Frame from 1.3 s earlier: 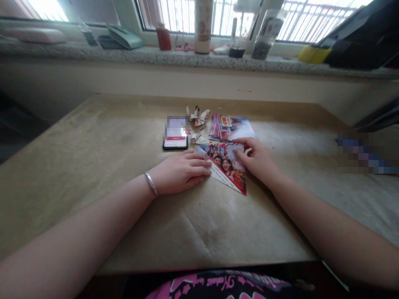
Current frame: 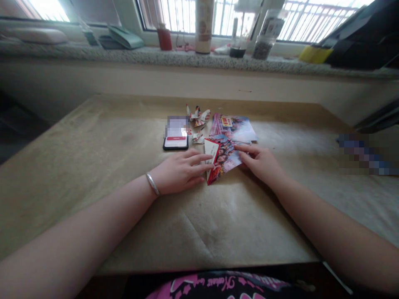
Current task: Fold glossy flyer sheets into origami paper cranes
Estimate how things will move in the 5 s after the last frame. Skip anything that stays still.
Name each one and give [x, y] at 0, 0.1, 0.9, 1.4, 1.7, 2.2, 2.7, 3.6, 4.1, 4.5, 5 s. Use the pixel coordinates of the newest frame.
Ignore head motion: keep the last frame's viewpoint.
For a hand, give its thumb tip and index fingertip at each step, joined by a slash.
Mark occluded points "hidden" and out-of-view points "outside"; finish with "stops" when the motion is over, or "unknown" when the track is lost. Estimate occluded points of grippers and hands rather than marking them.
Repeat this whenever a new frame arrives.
partly folded glossy flyer sheet: [220, 158] [219, 159] [217, 162] [216, 159] [220, 159] [226, 158] [233, 159] [230, 158] stops
left hand: [203, 178]/[214, 167] [203, 178]/[215, 168] [204, 186]/[208, 167] [202, 175]/[210, 167] [203, 175]/[213, 171] [202, 176]/[214, 171] [203, 180]/[216, 166] [204, 178]/[218, 169] stops
right hand: [239, 153]/[233, 147] [237, 157]/[231, 148] [232, 178]/[221, 164] [233, 174]/[224, 172] [235, 174]/[232, 178] [238, 164]/[243, 170] [241, 159]/[245, 163] [222, 164]/[222, 166] [222, 162]/[225, 163] stops

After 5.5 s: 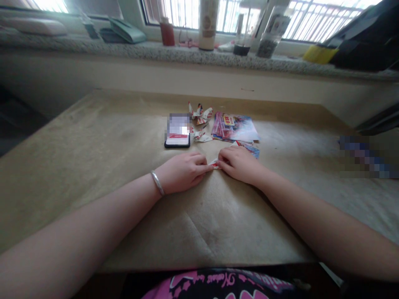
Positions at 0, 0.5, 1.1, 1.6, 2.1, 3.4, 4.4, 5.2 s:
left hand: [207, 173]/[215, 169] [206, 171]/[214, 170] [206, 172]/[211, 171] [205, 171]/[211, 170] [201, 171]/[208, 172] [201, 170]/[211, 170] [197, 169]/[205, 173] [201, 170]/[210, 170]

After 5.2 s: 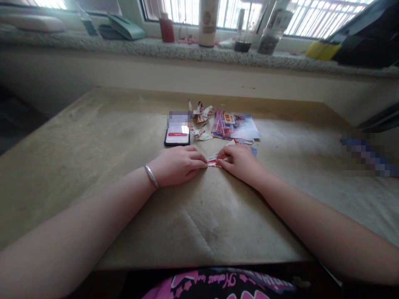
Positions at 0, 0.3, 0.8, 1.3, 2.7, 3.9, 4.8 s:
left hand: [200, 168]/[209, 168] [200, 168]/[211, 167] [201, 168]/[211, 168] [199, 168]/[210, 168] [197, 169]/[209, 168] [197, 167]/[206, 169] [193, 168]/[201, 172]
right hand: [218, 161]/[219, 161] [218, 161]/[219, 160] [217, 164]/[213, 166] [221, 167]/[215, 168] [238, 167]/[228, 167] [253, 164]/[242, 170] [260, 162]/[250, 170]

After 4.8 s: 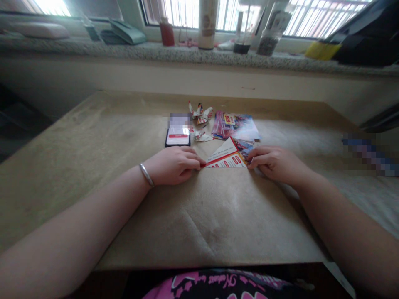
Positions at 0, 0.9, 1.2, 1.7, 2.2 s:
left hand: [192, 169]/[201, 173] [201, 171]/[210, 168] [201, 170]/[208, 170] [195, 168]/[196, 172] [202, 169]/[208, 167]
right hand: [259, 162]/[250, 170] [254, 161]/[247, 164] [243, 164]/[235, 162] [239, 166]/[239, 156] [235, 167]/[232, 159]

